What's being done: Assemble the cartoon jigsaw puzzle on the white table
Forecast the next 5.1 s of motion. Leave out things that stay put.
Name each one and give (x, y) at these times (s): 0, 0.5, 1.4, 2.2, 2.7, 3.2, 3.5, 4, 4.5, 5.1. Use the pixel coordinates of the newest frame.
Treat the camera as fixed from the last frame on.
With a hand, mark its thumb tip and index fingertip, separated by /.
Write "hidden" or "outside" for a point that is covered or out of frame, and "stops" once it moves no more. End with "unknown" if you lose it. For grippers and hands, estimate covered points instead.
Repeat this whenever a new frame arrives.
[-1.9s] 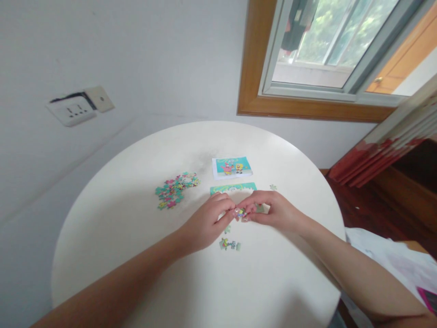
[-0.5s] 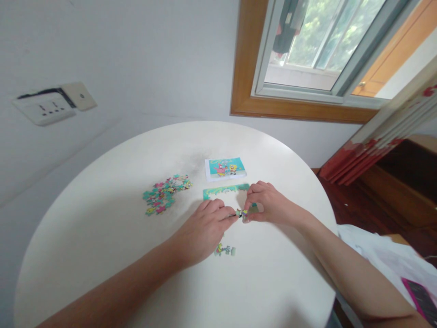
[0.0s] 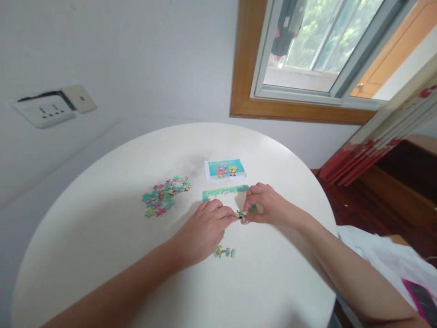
black, white and green puzzle piece: (241, 216) (233, 211) (232, 215) (233, 217) (234, 217) (234, 217) (235, 217) (231, 218) hidden hidden
purple and yellow puzzle piece: hidden hidden hidden (225, 215) (225, 216) (222, 212) (222, 211) (222, 223) (210, 242) (209, 244)
left hand: (222, 226)/(240, 224) (229, 216)/(230, 218) (221, 214)/(223, 217) (219, 214)/(220, 217) (219, 213)/(220, 217) (217, 209)/(217, 212) (217, 209)/(218, 211) (216, 220)/(217, 224) (208, 233)/(202, 241) (204, 243)/(197, 244)
right hand: (245, 223)/(245, 214) (233, 218)/(235, 207) (236, 217)/(231, 214) (240, 219)/(236, 217) (239, 219)/(235, 216) (241, 217)/(237, 213) (237, 224)/(234, 214) (236, 230)/(231, 225) (224, 264)/(220, 250) (222, 255)/(218, 253)

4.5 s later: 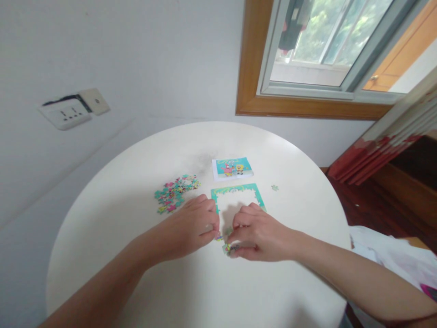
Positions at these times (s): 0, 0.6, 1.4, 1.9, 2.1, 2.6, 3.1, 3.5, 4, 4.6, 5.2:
yellow and green puzzle piece: (227, 248) (224, 245) (226, 243) (230, 235) (232, 217) (235, 213) (232, 214) stops
left hand: (217, 229)/(212, 237) (214, 238)/(207, 239) (223, 246)/(223, 239) (227, 235)/(224, 237) (228, 216)/(226, 219) (227, 210)/(227, 214) (225, 213)/(225, 216) (224, 212)/(222, 214) (218, 204)/(220, 205) (208, 242)/(213, 242) (214, 241)/(210, 244)
right hand: (234, 259)/(229, 245) (231, 251)/(228, 248) (231, 251)/(227, 242) (239, 230)/(235, 227) (251, 205)/(246, 206) (247, 217)/(243, 216) (247, 217)/(243, 215) (247, 216)/(242, 215) (247, 217)/(243, 215) (222, 249)/(219, 239) (225, 240)/(219, 239)

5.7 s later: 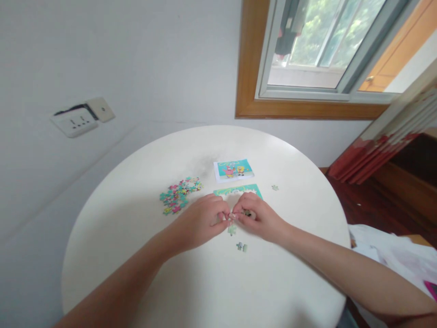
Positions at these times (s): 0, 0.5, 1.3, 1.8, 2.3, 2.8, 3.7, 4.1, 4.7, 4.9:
purple and yellow puzzle piece: (231, 216) (237, 211) (236, 212) (236, 212) (238, 213) (239, 212) (238, 213) (238, 215) (242, 201) (239, 208)
left hand: (228, 220)/(225, 223) (232, 218)/(231, 212) (230, 217)/(230, 214) (230, 217)/(230, 214) (230, 218)/(230, 214) (230, 217)/(230, 214) (226, 219)/(228, 214) (226, 218)/(229, 214) (230, 218)/(232, 213) (228, 215)/(231, 210)
right hand: (234, 217)/(234, 220) (240, 206)/(241, 209) (236, 210)/(239, 211) (241, 209)/(239, 210) (239, 219)/(237, 213) (240, 218)/(237, 212) (240, 218)/(237, 213) (240, 218)/(237, 214) (246, 203)/(239, 203) (243, 206)/(237, 210)

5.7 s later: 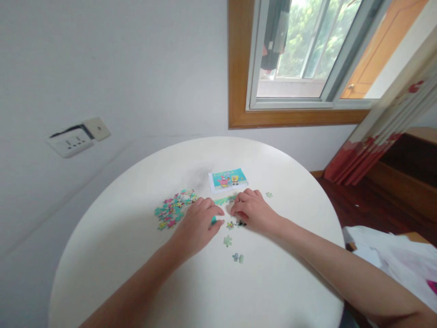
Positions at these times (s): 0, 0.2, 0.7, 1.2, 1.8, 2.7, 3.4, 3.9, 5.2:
purple and yellow puzzle piece: (231, 213) (233, 212) (233, 215) (230, 212) (226, 215) hidden (224, 225) stops
left hand: (220, 220)/(222, 217) (220, 220)/(222, 217) (220, 222)/(223, 218) (221, 221)/(223, 217) (224, 214)/(224, 218) (221, 222)/(221, 225) (220, 226)/(222, 222) stops
right hand: (237, 214)/(231, 216) (236, 213)/(230, 207) (234, 216)/(232, 211) (234, 216)/(231, 211) (228, 219)/(227, 216) (231, 229)/(230, 225) stops

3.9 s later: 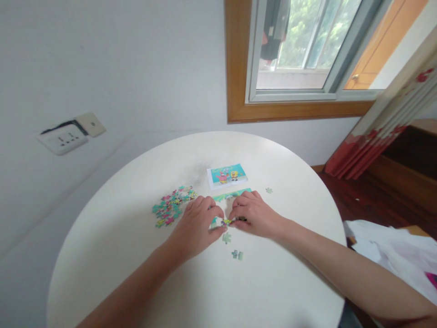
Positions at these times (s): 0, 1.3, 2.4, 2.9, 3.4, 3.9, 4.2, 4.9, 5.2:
left hand: (222, 228)/(222, 219) (219, 227)/(220, 222) (221, 225)/(222, 221) (207, 217)/(214, 216) (212, 228)/(217, 220) (210, 228)/(216, 222) (209, 227)/(215, 223) (210, 227)/(215, 224) (224, 225)/(226, 219)
right hand: (231, 226)/(230, 222) (232, 225)/(231, 222) (233, 226)/(230, 221) (243, 217)/(238, 218) (236, 227)/(233, 221) (236, 226)/(233, 222) (235, 226)/(232, 222) (251, 216)/(245, 211) (245, 225)/(239, 217)

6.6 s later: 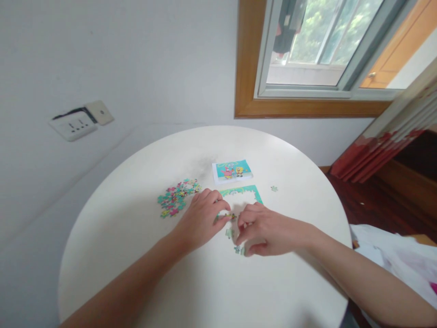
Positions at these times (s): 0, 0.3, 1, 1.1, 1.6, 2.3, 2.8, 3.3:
blue-gray and green puzzle piece: (240, 250) (241, 250) (252, 235) (252, 237) (247, 236) (238, 237) (241, 211) (239, 212)
right hand: (248, 257)/(240, 251) (246, 256)/(242, 252) (259, 239)/(255, 232) (256, 243)/(255, 232) (253, 242)/(246, 233) (241, 238)/(236, 241) (242, 210)/(237, 214) (239, 210)/(237, 212)

